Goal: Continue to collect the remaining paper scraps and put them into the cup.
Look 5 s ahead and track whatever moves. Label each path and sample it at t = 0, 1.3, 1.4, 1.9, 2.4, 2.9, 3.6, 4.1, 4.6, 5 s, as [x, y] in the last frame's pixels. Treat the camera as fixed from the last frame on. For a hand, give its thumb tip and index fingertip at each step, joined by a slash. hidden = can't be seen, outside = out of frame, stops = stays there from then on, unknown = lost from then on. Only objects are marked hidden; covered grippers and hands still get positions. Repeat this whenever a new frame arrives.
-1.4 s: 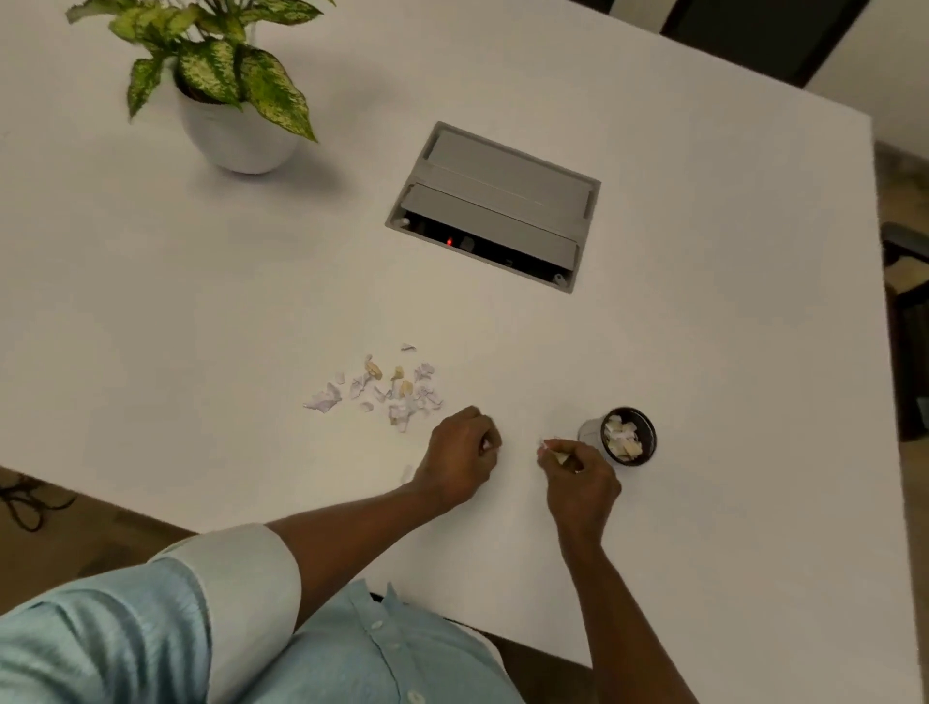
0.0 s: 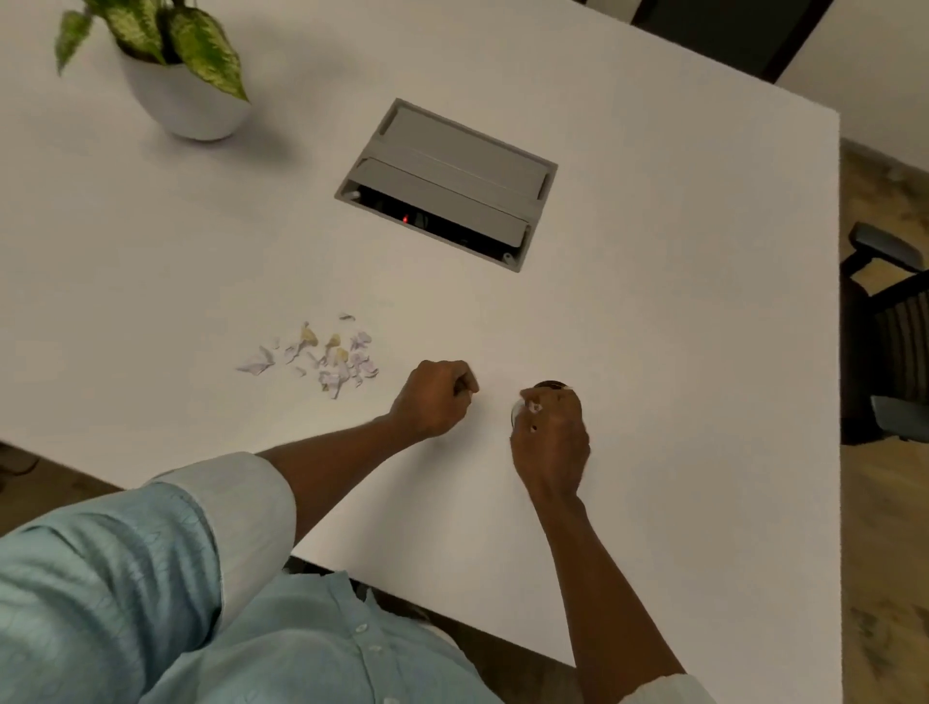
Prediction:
bunch of crumpled white paper scraps: [331, 370] [347, 373] [348, 372] [342, 374] [355, 382] [487, 385] [547, 402] stops
left hand: [458, 395]/[470, 395] [332, 392]/[307, 346] [336, 388]/[312, 344] [300, 380]/[307, 374] [320, 374]/[327, 373] [466, 380]/[469, 379] [523, 408]/[542, 379] [429, 481]/[449, 392] [404, 479]/[446, 395] [404, 477]/[448, 393]
right hand: [526, 409]/[526, 398] [326, 445]/[351, 408] [333, 434]/[359, 397] [339, 395]/[339, 362] [361, 387]/[361, 379] [497, 383]/[504, 378] [581, 415]/[571, 391] [506, 418]/[544, 386] [509, 407]/[540, 394] [552, 404]/[557, 369]

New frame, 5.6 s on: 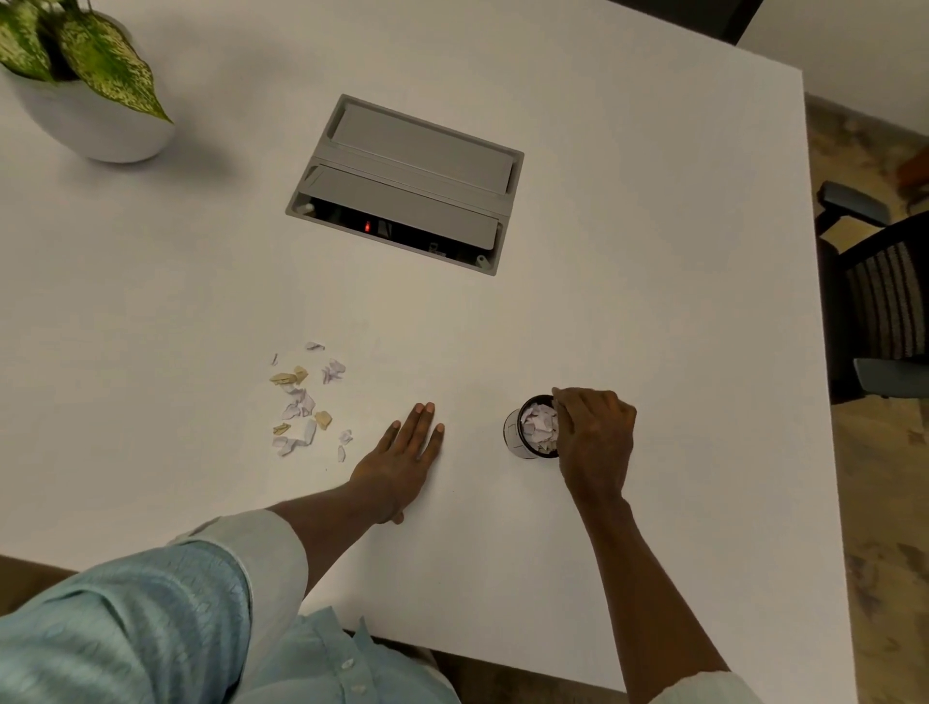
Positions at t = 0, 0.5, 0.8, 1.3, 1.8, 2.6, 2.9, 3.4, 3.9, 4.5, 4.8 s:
bunch of crumpled white and yellow paper scraps: [302, 405] [302, 405] [302, 405] [302, 405] [299, 401] [311, 408] [332, 421] [409, 428] [541, 418] stops
left hand: [398, 515]/[435, 421] [400, 515]/[437, 420] [397, 512]/[433, 419] [344, 490]/[355, 480] [311, 453]/[258, 386] [281, 439]/[294, 419] [292, 437]/[305, 425] [398, 434]/[390, 431] [524, 417]/[520, 413] [525, 421]/[530, 409] [437, 504]/[447, 451]
right hand: [566, 407]/[561, 393] [515, 456]/[537, 421] [511, 445]/[534, 424] [392, 475]/[397, 446] [333, 454]/[342, 386] [325, 412]/[320, 406] [343, 422]/[340, 419] [419, 432]/[421, 428] [556, 429]/[561, 425] [576, 446]/[575, 418] [517, 454]/[546, 413]

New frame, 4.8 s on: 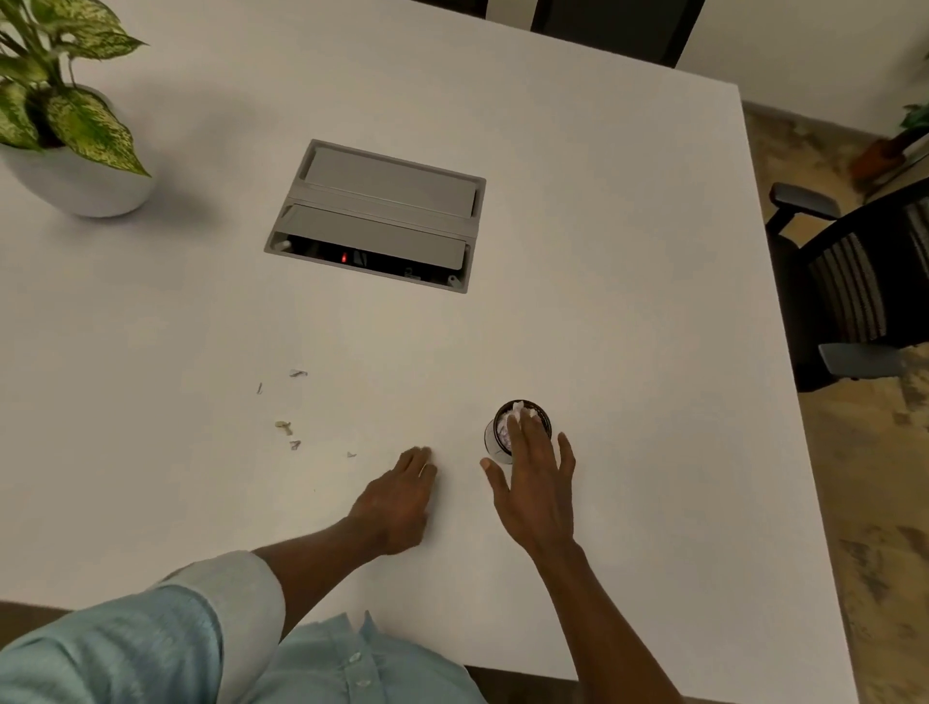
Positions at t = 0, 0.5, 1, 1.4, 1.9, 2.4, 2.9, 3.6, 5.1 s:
small bunch of tiny paper bits: [286, 427] [286, 427] [286, 427] [286, 427] [286, 427] [286, 427] [286, 427] [271, 429] [229, 474]
left hand: [422, 515]/[429, 462] [391, 548]/[417, 472] [387, 542]/[417, 472] [359, 536]/[370, 500] [282, 531]/[268, 482] [259, 485]/[256, 484] [208, 465]/[245, 467] [186, 453]/[233, 475] [215, 449]/[234, 453]
right hand: [492, 457]/[517, 416] [488, 451]/[510, 426] [488, 452]/[510, 429] [470, 456]/[462, 448] [356, 468]/[350, 450] [330, 477]/[321, 478] [258, 457]/[239, 453] [258, 458]/[254, 457] [219, 447]/[216, 446]

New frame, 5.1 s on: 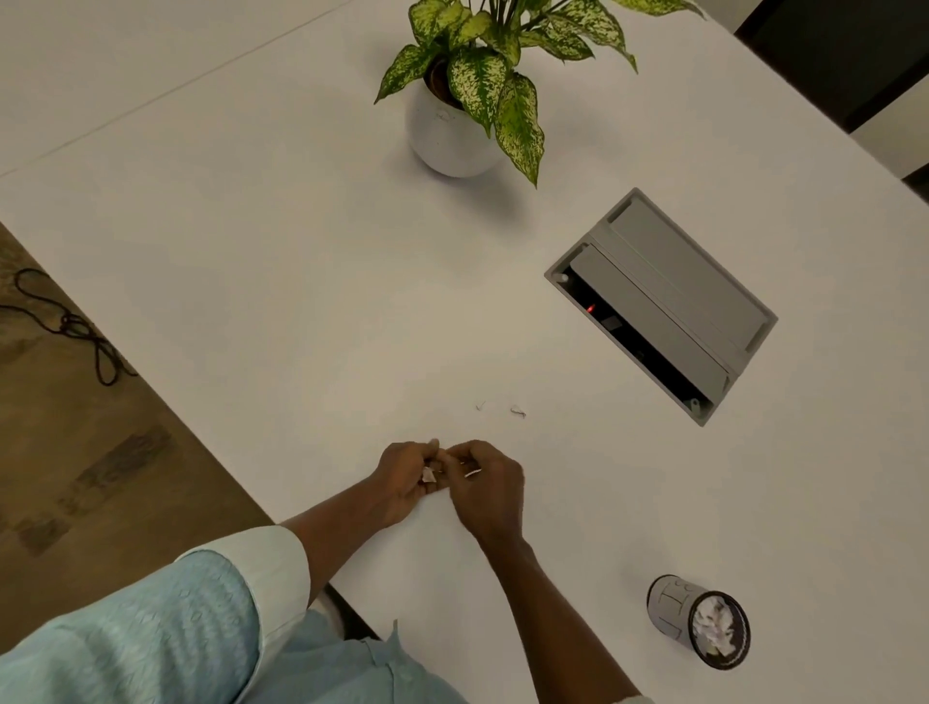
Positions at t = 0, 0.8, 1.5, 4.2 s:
small bunch of tiny paper bits: [430, 473] [421, 458] [426, 456] [607, 617]
left hand: [434, 446]/[450, 463] [437, 408]/[449, 442] [429, 428]/[445, 442] [622, 496]/[645, 541]
right hand: [452, 459]/[449, 455] [516, 421]/[513, 418] [492, 419]/[481, 407] [627, 600]/[610, 577]

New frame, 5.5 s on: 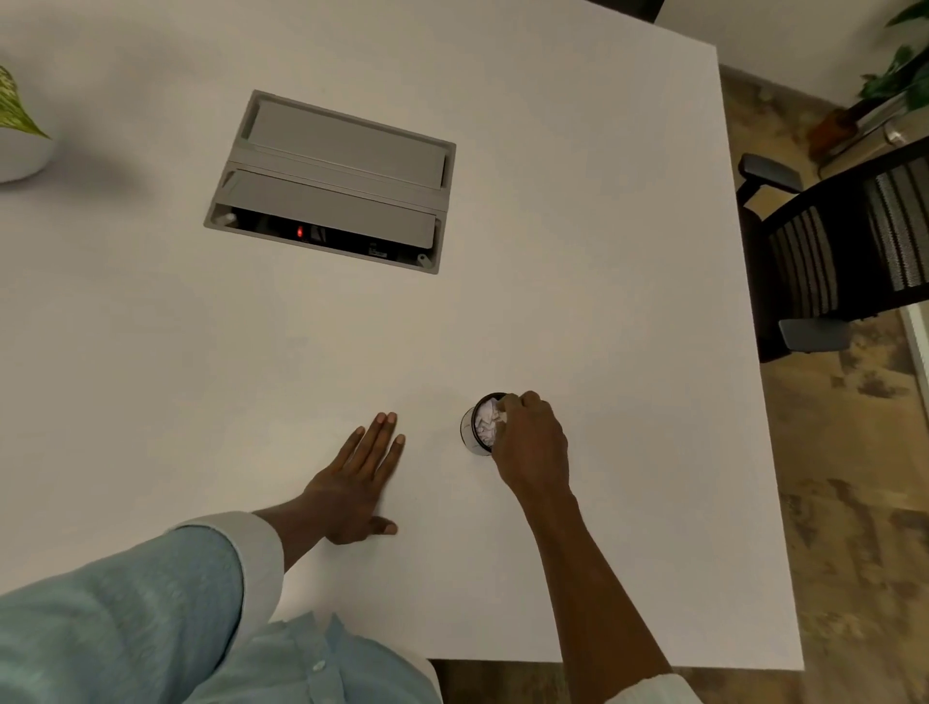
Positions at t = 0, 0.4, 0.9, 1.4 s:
left hand: [402, 525]/[392, 437] [402, 523]/[393, 435] [403, 520]/[396, 431] [372, 506]/[394, 431]
right hand: [506, 428]/[505, 407] [507, 473]/[493, 438] [500, 464]/[486, 429] [505, 470]/[487, 432]

